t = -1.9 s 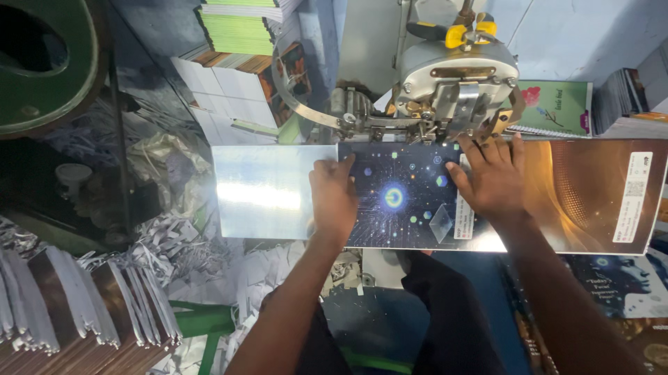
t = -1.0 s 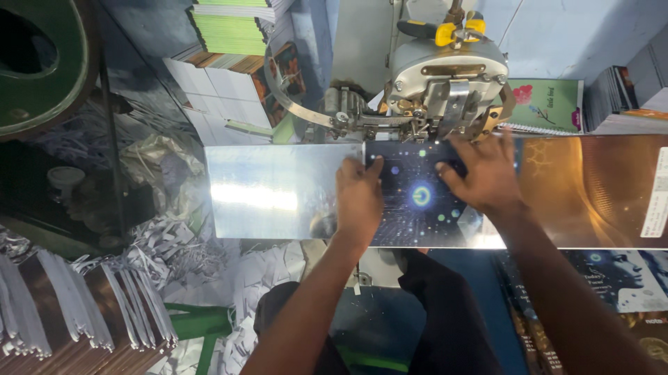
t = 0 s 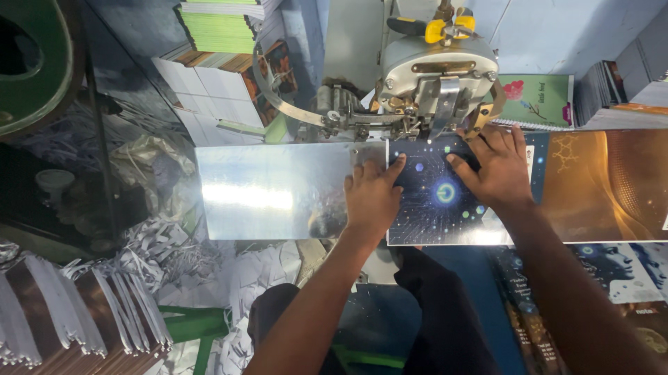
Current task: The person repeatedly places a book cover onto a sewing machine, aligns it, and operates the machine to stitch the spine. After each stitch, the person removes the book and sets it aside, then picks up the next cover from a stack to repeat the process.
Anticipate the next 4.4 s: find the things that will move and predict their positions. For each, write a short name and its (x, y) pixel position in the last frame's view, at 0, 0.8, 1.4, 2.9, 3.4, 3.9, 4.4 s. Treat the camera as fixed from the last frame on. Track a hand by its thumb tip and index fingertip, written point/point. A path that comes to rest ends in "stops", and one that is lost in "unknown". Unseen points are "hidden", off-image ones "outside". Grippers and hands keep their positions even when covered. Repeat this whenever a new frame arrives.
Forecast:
long book with blue and brown cover: (547, 189) (544, 192) (548, 194) outside (615, 318) (604, 307) (604, 307)
left hand: (399, 192)/(402, 158) (399, 193)/(401, 160) (401, 195)/(400, 164) (405, 201)/(400, 168) (404, 204)/(400, 170) (402, 204)/(398, 170) (395, 202)/(385, 175)
right hand: (451, 164)/(464, 131) (519, 121)/(520, 121) (559, 178)/(542, 132) outside (612, 315)/(610, 301) (625, 291)/(624, 287) (619, 229)/(624, 224)

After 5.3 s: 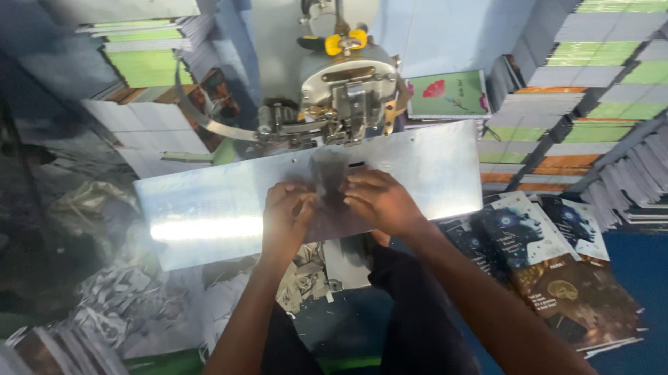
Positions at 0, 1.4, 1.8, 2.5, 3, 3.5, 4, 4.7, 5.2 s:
left hand: (309, 204)/(312, 196) (116, 288)/(106, 274) outside outside outside outside (13, 360)/outside (31, 298)/(29, 297) (16, 267)/outside
right hand: (349, 205)/(348, 192) (256, 185)/(256, 148) (255, 188)/(255, 149) (253, 190)/(251, 150) (253, 191)/(254, 152) (254, 192)/(253, 153) (161, 256)/(170, 235) (132, 267)/(123, 259) (148, 262)/(146, 248)

